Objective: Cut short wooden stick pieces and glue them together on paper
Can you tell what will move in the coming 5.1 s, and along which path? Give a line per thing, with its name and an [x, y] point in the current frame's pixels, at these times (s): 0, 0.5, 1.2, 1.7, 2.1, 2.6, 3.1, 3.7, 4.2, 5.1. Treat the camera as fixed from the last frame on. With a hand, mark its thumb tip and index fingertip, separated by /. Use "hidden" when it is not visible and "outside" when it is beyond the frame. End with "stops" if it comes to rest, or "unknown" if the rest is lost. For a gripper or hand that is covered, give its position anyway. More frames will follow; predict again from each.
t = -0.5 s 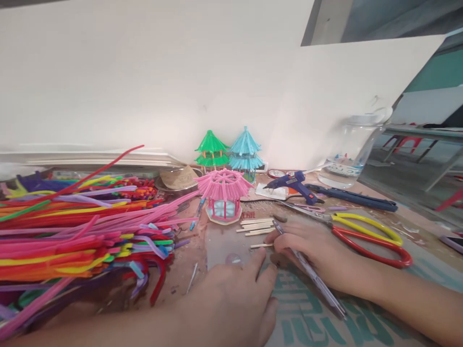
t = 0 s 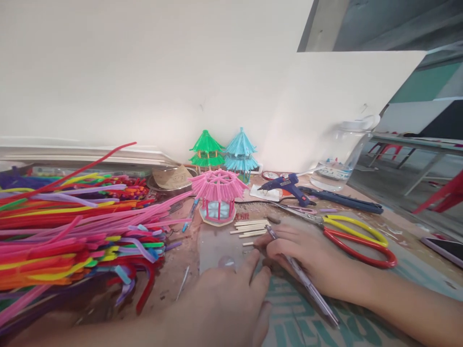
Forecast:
left hand: [266, 302]/[269, 273] [264, 302]/[270, 275] [257, 297]/[265, 262] [254, 296]/[265, 263] [255, 298]/[266, 262] [266, 299]/[267, 261] [264, 301]/[264, 260] [258, 305]/[266, 274] [261, 305]/[270, 276] [262, 305]/[269, 278]

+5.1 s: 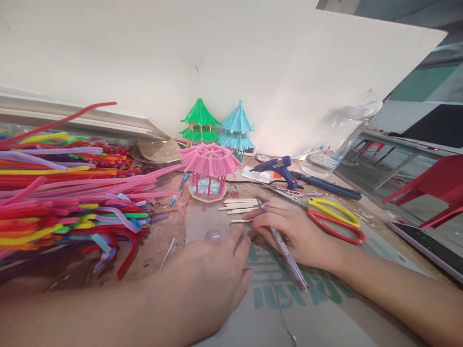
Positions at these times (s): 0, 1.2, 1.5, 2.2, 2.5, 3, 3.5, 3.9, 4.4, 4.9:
left hand: [242, 273]/[250, 250] [242, 272]/[251, 246] [243, 272]/[251, 246] [242, 272]/[251, 242] [239, 271]/[250, 243] [239, 270]/[249, 246] [244, 266]/[248, 235] [237, 270]/[248, 246] stops
right hand: [259, 229]/[253, 233] [259, 229]/[256, 235] [259, 229]/[255, 234] [259, 231]/[257, 236] [256, 234]/[256, 237] [259, 231]/[256, 237] [257, 235]/[257, 238] stops

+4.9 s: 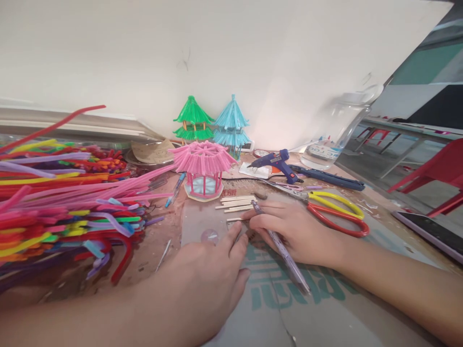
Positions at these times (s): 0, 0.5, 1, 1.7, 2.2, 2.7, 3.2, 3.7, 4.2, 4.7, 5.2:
purple pen: [280, 246] [281, 247] [281, 246] [318, 224] [296, 215] [291, 217] [291, 218] [290, 218] [290, 216] [290, 216] [299, 214]
right hand: [252, 237]/[253, 237] [253, 236]/[253, 236] [253, 236]/[253, 237] [261, 217]/[248, 217] [258, 220]/[260, 220] [257, 221]/[260, 222] [258, 221]/[261, 222] [258, 221]/[259, 222] [258, 220]/[260, 221] [258, 219]/[259, 219] [258, 210]/[257, 211]

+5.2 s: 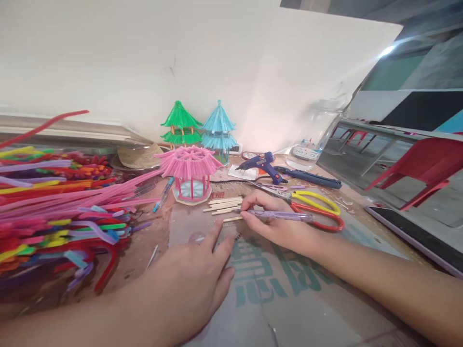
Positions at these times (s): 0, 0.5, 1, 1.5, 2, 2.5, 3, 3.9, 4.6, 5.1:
purple pen: [279, 215] [254, 181] [255, 229] [234, 271] [236, 285] [237, 291] [196, 258] [146, 220] stops
left hand: [226, 264]/[232, 238] [230, 275]/[232, 275] [228, 266]/[244, 242] [253, 342]/[239, 295] outside/[236, 320] outside/[235, 332] [192, 240]/[186, 240] [213, 257]/[221, 220] [129, 134]/[142, 138] [228, 228]/[231, 196]
right hand: [243, 213]/[242, 213] [247, 189]/[254, 199] [244, 211]/[244, 216] [232, 228]/[219, 209] [233, 230]/[218, 209] [237, 230]/[219, 212] [247, 196]/[238, 190] [248, 199]/[234, 195] [248, 200]/[234, 199] [243, 224]/[224, 216]

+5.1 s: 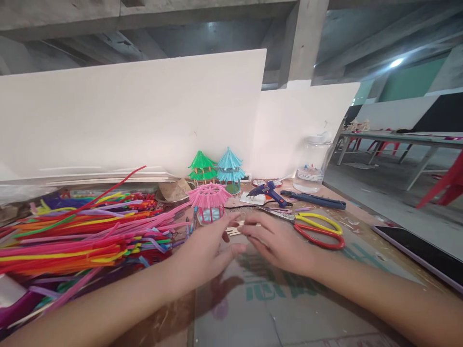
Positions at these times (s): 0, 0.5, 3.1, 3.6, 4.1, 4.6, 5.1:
dark blue cutter: [315, 200] [315, 200] [316, 183] [329, 170] [297, 199] [269, 188] [249, 234]
short wooden stick: [236, 233] [236, 233] [236, 233] [236, 233] [261, 262] hidden hidden
left hand: [238, 239]/[240, 218] [190, 231]/[210, 225] [228, 232]/[239, 235] [255, 238]/[255, 219] [254, 252]/[253, 256] [247, 216]/[233, 186] [260, 251]/[253, 203]
right hand: [250, 238]/[236, 232] [252, 234]/[238, 227] [311, 185]/[311, 188] [279, 187]/[283, 186] [268, 203]/[264, 200] [256, 217]/[247, 197] [253, 252]/[241, 199]

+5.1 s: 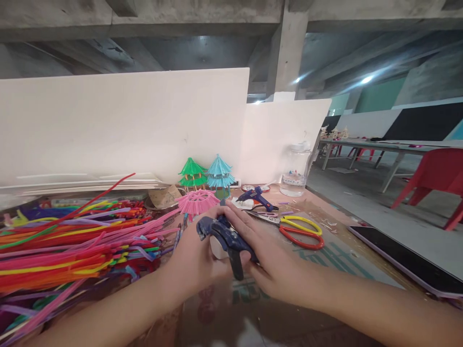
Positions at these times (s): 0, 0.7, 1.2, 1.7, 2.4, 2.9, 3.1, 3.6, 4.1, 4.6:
dark blue cutter: [226, 237] [251, 210] [251, 208] [252, 211] [244, 224] [244, 231] [245, 229] stops
short wooden stick: hidden [215, 209] [220, 202] [226, 201] [246, 219] [253, 229] [252, 224] [246, 216] stops
left hand: [244, 254]/[238, 209] [224, 215]/[233, 218] [219, 213]/[222, 232] [226, 216]/[229, 216] [223, 228]/[225, 244] [219, 231]/[223, 250] [222, 230]/[226, 241] [221, 229]/[218, 245] stops
right hand: [238, 256]/[225, 206] [247, 219]/[241, 196] [242, 219]/[240, 196] [242, 221]/[240, 197] [254, 228]/[239, 207] [259, 232]/[238, 211] stops

